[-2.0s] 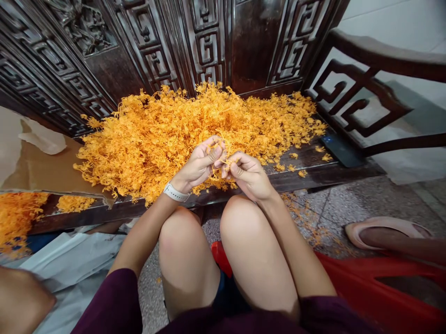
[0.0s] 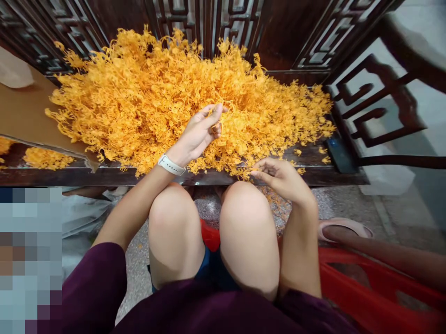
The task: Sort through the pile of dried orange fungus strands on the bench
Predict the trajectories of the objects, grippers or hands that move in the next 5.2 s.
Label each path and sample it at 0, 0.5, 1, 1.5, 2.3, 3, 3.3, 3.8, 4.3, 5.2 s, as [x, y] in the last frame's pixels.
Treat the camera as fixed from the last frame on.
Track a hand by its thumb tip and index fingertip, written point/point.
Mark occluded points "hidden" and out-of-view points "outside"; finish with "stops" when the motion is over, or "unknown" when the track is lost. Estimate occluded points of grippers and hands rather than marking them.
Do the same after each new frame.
small bunch of orange fungus strands: [222, 119] [233, 130] [238, 133] [238, 145] [225, 119] [222, 118] [203, 122] [215, 125] [227, 128] [230, 132]
orange fungus piece: [245, 173] [328, 86] hidden hidden hidden hidden hidden hidden hidden hidden
orange fungus piece: hidden hidden hidden hidden hidden [231, 163] [221, 239] hidden hidden hidden
left hand: [223, 105]/[223, 112] [241, 126]/[237, 124] [253, 140]/[246, 137] [260, 159]/[245, 156] [230, 105]/[226, 114] [232, 101]/[224, 115] [201, 81]/[208, 107] [218, 92]/[217, 126] [233, 100]/[227, 134] [242, 119]/[231, 128]
right hand: [251, 174]/[252, 174] [306, 135]/[296, 131] [258, 144]/[253, 146] [263, 152]/[266, 145] [300, 126]/[275, 126] [233, 163]/[225, 156] [227, 247]/[209, 252] [243, 150]/[246, 137] [230, 149]/[236, 146] [235, 146]/[236, 151]

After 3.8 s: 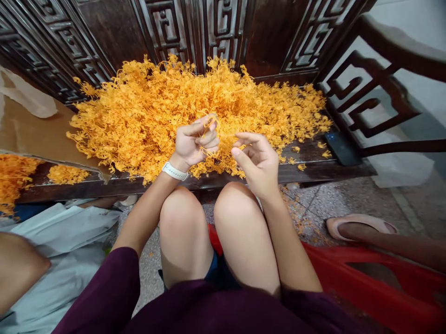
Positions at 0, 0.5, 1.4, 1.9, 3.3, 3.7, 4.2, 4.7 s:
small bunch of orange fungus strands: [208, 132] [218, 134] [221, 137] [224, 138] hidden hidden [214, 137] [225, 142]
orange fungus piece: hidden hidden hidden hidden [231, 173] [276, 120] hidden hidden
left hand: [207, 105]/[210, 132] [220, 110]/[220, 138] [229, 125]/[223, 133] [237, 148]/[230, 136] [183, 112]/[184, 127] [192, 114]/[192, 128] [224, 135]/[218, 142] [232, 144]/[216, 151]
right hand: [233, 151]/[236, 140] [222, 151]/[229, 148] [227, 148]/[230, 153] [241, 142]/[246, 151] [237, 171]/[233, 158] [276, 143]/[259, 146] [243, 142]/[248, 144] [254, 143]/[254, 148]

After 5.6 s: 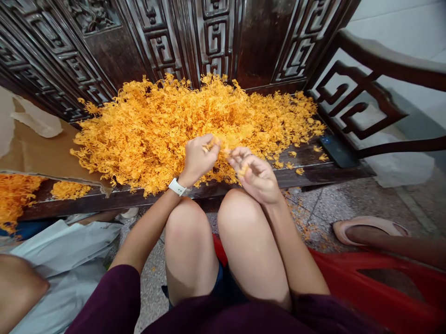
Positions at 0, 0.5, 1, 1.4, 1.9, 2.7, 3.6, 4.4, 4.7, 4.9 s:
small bunch of orange fungus strands: [213, 146] [198, 141] [216, 149] [221, 158] [213, 151] [196, 140] [205, 144] [212, 154] [216, 155] [218, 151]
orange fungus piece: [243, 170] [227, 193] hidden hidden hidden hidden hidden hidden hidden hidden
orange fungus piece: hidden hidden hidden hidden hidden hidden hidden [234, 168] [233, 173] [233, 178]
left hand: [213, 141]/[204, 151] [214, 136]/[208, 144] [227, 154]/[221, 157] [235, 169]/[233, 166] [228, 153]/[216, 160] [211, 131]/[205, 146] [216, 139]/[217, 149] [232, 156]/[209, 159] [231, 156]/[213, 159] [233, 156]/[215, 159]
right hand: [242, 176]/[241, 176] [230, 196]/[226, 185] [234, 159]/[232, 152] [234, 157]/[240, 149] [242, 159]/[249, 150] [239, 220]/[239, 217] [245, 155]/[248, 145] [238, 161]/[239, 162] [240, 166]/[242, 167] [239, 170]/[240, 174]

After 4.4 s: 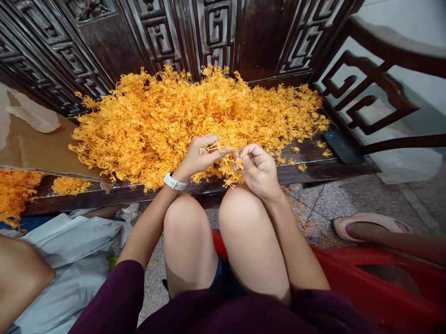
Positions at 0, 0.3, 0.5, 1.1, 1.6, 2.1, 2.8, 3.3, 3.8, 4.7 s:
small bunch of orange fungus strands: [213, 149] [217, 151] [219, 147] [202, 137] [210, 147] [222, 149] [193, 133] [203, 143] [222, 153] [227, 155]
orange fungus piece: [236, 164] [234, 169] [234, 174] [259, 215] hidden hidden hidden hidden hidden hidden
left hand: [234, 151]/[210, 155] [232, 151]/[214, 155] [234, 151]/[215, 155] [216, 134]/[216, 143] [227, 147]/[225, 155] [240, 161]/[215, 150] [209, 125]/[195, 143] [221, 139]/[197, 151] [229, 160]/[212, 160] [239, 166]/[233, 160]
right hand: [240, 157]/[241, 158] [242, 161]/[243, 163] [240, 166]/[242, 170] [256, 193]/[249, 195] [254, 152]/[270, 132] [241, 163]/[241, 162] [262, 262]/[266, 264] [303, 130]/[279, 135] [247, 149]/[251, 146] [245, 154]/[254, 147]

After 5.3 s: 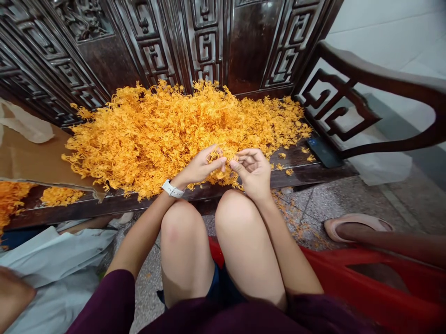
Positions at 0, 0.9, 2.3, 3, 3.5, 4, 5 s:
small bunch of orange fungus strands: [220, 156] [214, 158] [196, 150] [219, 142] [238, 148] [202, 135] [233, 155]
left hand: [229, 159]/[222, 163] [221, 160]/[219, 159] [207, 145]/[208, 151] [237, 143]/[229, 148] [262, 152]/[247, 161] [216, 125]/[212, 137] [237, 146]/[241, 151]
right hand: [228, 160]/[239, 156] [250, 148]/[239, 148] [280, 152]/[263, 153] [228, 162]/[233, 159] [264, 149]/[261, 157] [247, 252]/[240, 248] [241, 156]/[240, 160]

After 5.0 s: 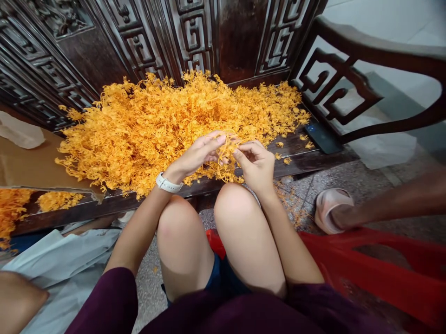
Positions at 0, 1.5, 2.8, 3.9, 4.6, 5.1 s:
small bunch of orange fungus strands: [226, 147] [217, 147] [200, 136] [196, 131] [212, 137] [178, 125]
orange fungus piece: hidden hidden hidden hidden [226, 153] [250, 261]
left hand: [228, 137]/[234, 143] [236, 145]/[225, 148] [195, 115]/[205, 123] [211, 126]/[210, 118] [227, 133]/[227, 129] [187, 123]/[185, 119]
right hand: [234, 148]/[234, 152] [218, 166]/[230, 174] [257, 144]/[236, 157] [248, 264]/[249, 269] [223, 157]/[229, 159] [261, 276]/[260, 276]

